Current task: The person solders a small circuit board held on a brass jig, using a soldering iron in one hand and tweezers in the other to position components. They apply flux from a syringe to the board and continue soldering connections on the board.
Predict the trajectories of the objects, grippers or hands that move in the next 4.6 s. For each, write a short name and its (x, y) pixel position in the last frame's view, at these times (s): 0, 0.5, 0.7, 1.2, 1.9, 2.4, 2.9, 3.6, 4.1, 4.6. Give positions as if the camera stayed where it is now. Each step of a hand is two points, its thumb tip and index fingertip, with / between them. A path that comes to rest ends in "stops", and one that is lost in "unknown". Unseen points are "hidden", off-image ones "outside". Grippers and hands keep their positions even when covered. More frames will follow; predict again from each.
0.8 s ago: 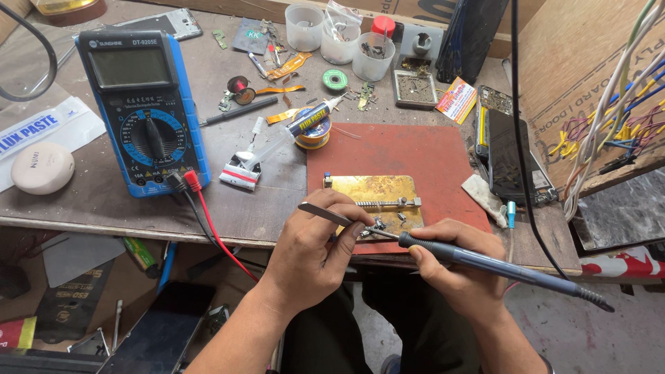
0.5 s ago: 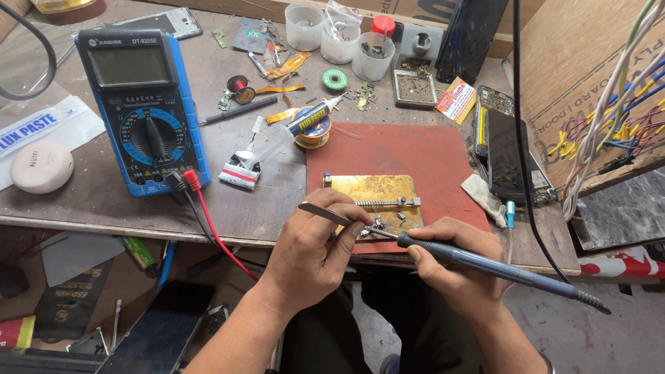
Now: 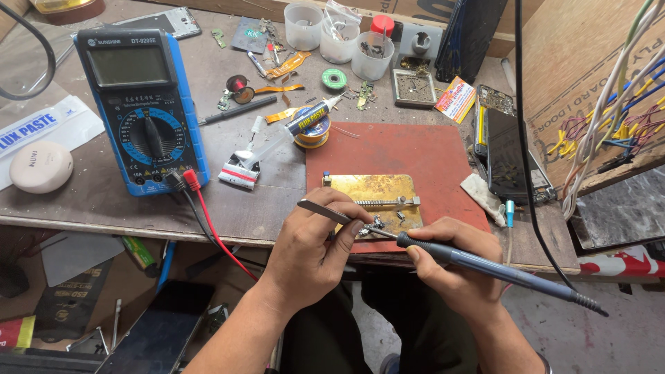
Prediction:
blue-grey soldering iron: (485, 266) (489, 268) (489, 268) (485, 266) (466, 271) (438, 249) (431, 248) (430, 255) (472, 273) (485, 286)
metal tweezers: (329, 213) (329, 214) (329, 215) (328, 215) (306, 197) (318, 199) (307, 199) (302, 200) (323, 206) (322, 207)
small circuit board: (371, 226) (371, 226) (371, 226) (371, 226) (371, 226) (365, 225) (357, 224) (354, 228) (358, 229) (359, 230)
left hand: (360, 223)/(363, 221) (359, 224)/(363, 222) (359, 224)/(362, 222) (359, 225)/(362, 222) (342, 209)/(349, 206) (345, 210)/(352, 207) (342, 206)/(348, 204) (339, 206)/(346, 202) (353, 217)/(360, 214) (354, 218)/(361, 215)
right hand: (413, 249)/(413, 232) (416, 252)/(418, 236) (416, 252)/(418, 236) (412, 250)/(414, 233) (415, 233)/(412, 214) (389, 219)/(382, 196) (381, 215)/(376, 194) (378, 227)/(384, 199) (414, 246)/(415, 219) (409, 255)/(410, 238)

